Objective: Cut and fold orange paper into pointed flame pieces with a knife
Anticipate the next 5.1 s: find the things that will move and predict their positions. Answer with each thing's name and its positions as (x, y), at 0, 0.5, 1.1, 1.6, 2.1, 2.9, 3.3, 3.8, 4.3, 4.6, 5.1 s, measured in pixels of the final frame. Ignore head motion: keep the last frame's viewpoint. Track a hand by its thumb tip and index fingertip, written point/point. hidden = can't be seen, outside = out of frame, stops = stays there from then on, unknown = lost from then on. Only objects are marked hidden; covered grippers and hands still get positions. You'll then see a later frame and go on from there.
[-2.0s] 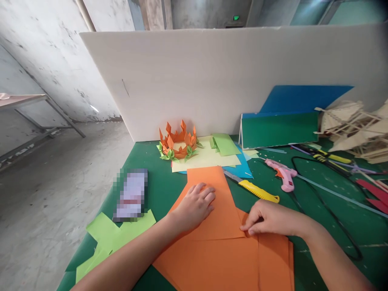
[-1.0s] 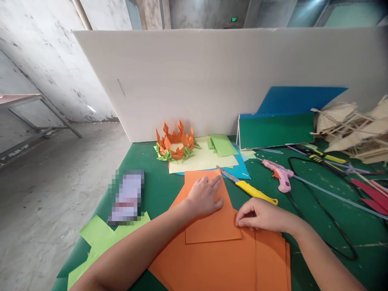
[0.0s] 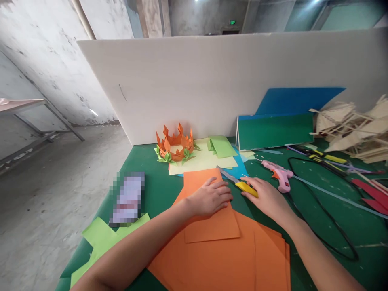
yellow utility knife: (247, 188) (253, 190) (251, 201) (246, 204) (248, 205) (249, 202) (249, 205) (248, 206) (247, 206) (247, 205) (238, 204)
small folded orange paper: (210, 204) (185, 201) (184, 205) (188, 209) stops
left hand: (230, 205)/(233, 201) (201, 183)/(202, 187) (198, 178)/(197, 185) (204, 196)/(216, 195) (201, 235)/(204, 205) (198, 234)/(202, 207) (202, 217)/(200, 207) (203, 219)/(204, 198) stops
right hand: (243, 190)/(240, 180) (250, 191)/(243, 183) (252, 204)/(240, 197) (238, 208)/(227, 195) (221, 230)/(208, 230) (231, 201)/(223, 203) (243, 209)/(236, 202) (242, 209)/(233, 202) (241, 208)/(232, 201) (242, 206)/(233, 202) (232, 203)/(222, 197)

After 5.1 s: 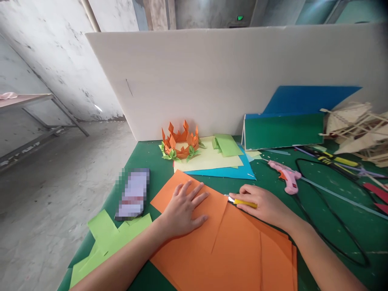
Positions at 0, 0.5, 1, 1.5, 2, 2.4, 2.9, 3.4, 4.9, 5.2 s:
yellow utility knife: (244, 203) (246, 205) (248, 205) (245, 203) (243, 200) (251, 204) (239, 201) (238, 203) (214, 183) (237, 185)
small folded orange paper: (191, 208) (191, 208) (191, 208) (190, 208) (191, 208) (192, 208) (194, 210) (201, 216) stops
left hand: (207, 218)/(209, 195) (217, 222)/(214, 191) (216, 222)/(213, 190) (215, 222)/(210, 185) (215, 223)/(209, 185) (205, 199)/(203, 185) (208, 200)/(203, 185) (210, 205)/(203, 185) (211, 206)/(205, 184) (210, 206)/(198, 180)
right hand: (238, 202)/(228, 195) (241, 205)/(230, 196) (242, 204)/(231, 196) (239, 202)/(228, 194) (239, 199)/(228, 191) (246, 205)/(235, 197) (234, 203)/(224, 194) (234, 203)/(224, 196) (212, 182)/(207, 176) (234, 184)/(229, 177)

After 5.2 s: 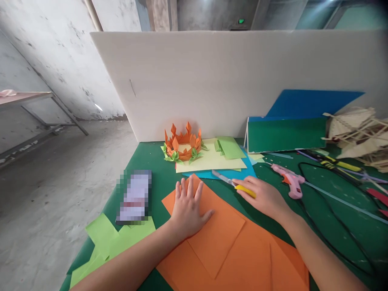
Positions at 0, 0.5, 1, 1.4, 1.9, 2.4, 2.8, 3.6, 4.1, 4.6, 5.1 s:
yellow utility knife: (243, 189) (255, 186) (262, 190) stops
small folded orange paper: (204, 221) (207, 227) (216, 224) (235, 222) (234, 243) (233, 242) (230, 242) (222, 251) (223, 250) (222, 241) (235, 223)
large orange paper sheet: (224, 273) (224, 273) (224, 273) (224, 273) (224, 273) (224, 273) (221, 274) (233, 283) (229, 278) (208, 264) (208, 264)
left hand: (215, 211)/(202, 183) (199, 192)/(196, 172) (199, 182)/(196, 180) (198, 180)/(200, 182) (206, 236)/(200, 200) (209, 247)/(202, 208) (211, 230)/(201, 196) (227, 256)/(213, 207) (212, 242)/(201, 206) (208, 208)/(205, 200) (206, 190)/(203, 179)
right hand: (240, 188)/(233, 180) (242, 190)/(234, 181) (232, 202)/(228, 191) (247, 203)/(247, 203) (245, 228)/(246, 228) (237, 230)/(236, 224) (231, 223)/(229, 210) (224, 239)/(210, 207) (233, 230)/(223, 201) (229, 214)/(233, 213) (249, 194)/(235, 182)

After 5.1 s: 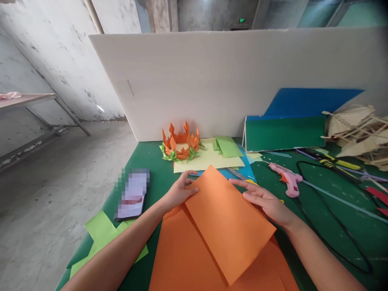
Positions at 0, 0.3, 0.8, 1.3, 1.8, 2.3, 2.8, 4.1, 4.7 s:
small folded orange paper: (228, 220) (228, 226) (232, 226) (233, 222) (225, 191) (224, 199) (217, 189) (222, 196) (222, 196)
left hand: (201, 189)/(199, 177) (202, 189)/(203, 189) (203, 191)/(204, 189) (204, 190)/(204, 186) (197, 180)/(193, 164) (206, 192)/(210, 190) (189, 177)/(204, 184) (210, 192)/(207, 184) (209, 192)/(208, 183)
right hand: (242, 192)/(230, 181) (249, 209)/(236, 202) (240, 212)/(230, 207) (234, 210)/(226, 201) (236, 196)/(232, 191) (232, 199)/(227, 195) (232, 197)/(224, 193) (223, 195)/(224, 183) (223, 194)/(225, 182)

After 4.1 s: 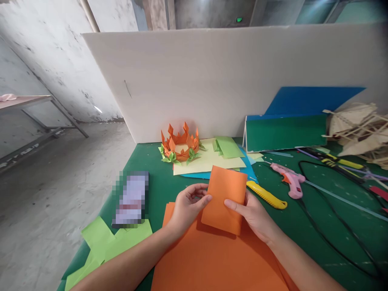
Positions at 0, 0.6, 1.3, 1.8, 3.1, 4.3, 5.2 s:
small folded orange paper: (225, 200) (225, 199) (223, 200) (216, 200) (213, 201) stops
left hand: (212, 195)/(209, 187) (212, 196)/(210, 186) (210, 195)/(209, 185) (204, 193)/(206, 191) (199, 195)/(205, 194) (206, 204)/(208, 201) (205, 205)/(207, 203)
right hand: (226, 199)/(226, 185) (226, 198)/(227, 184) (225, 199)/(226, 185) (227, 193)/(233, 174) (226, 230)/(230, 235) (229, 193)/(227, 189) (230, 227)/(230, 210)

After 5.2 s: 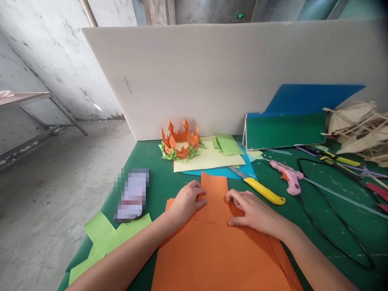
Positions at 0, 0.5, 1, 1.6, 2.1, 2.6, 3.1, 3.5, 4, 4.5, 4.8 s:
yellow utility knife: (258, 187) (258, 187) (254, 184) (260, 185) (255, 193) (249, 196) (247, 200) (249, 200) (250, 198) (251, 196) (248, 192)
small folded orange paper: (214, 199) (214, 198) (214, 187) (210, 189) (208, 192) (208, 199) (206, 205) stops
left hand: (205, 201)/(207, 199) (205, 201)/(207, 197) (195, 190)/(209, 185) (204, 198)/(201, 203) (205, 189)/(197, 200) (212, 200)/(209, 195) (204, 204)/(216, 192) (218, 215)/(218, 194) (217, 215)/(219, 195) (216, 215)/(222, 196) (216, 215)/(223, 197)
right hand: (230, 221)/(230, 206) (227, 188)/(225, 179) (248, 183)/(245, 172) (257, 188)/(247, 181) (255, 196)/(240, 193) (248, 197)/(231, 191) (244, 203)/(229, 194) (243, 199)/(231, 192) (244, 198)/(232, 192) (246, 196)/(234, 191) (241, 193)/(230, 190)

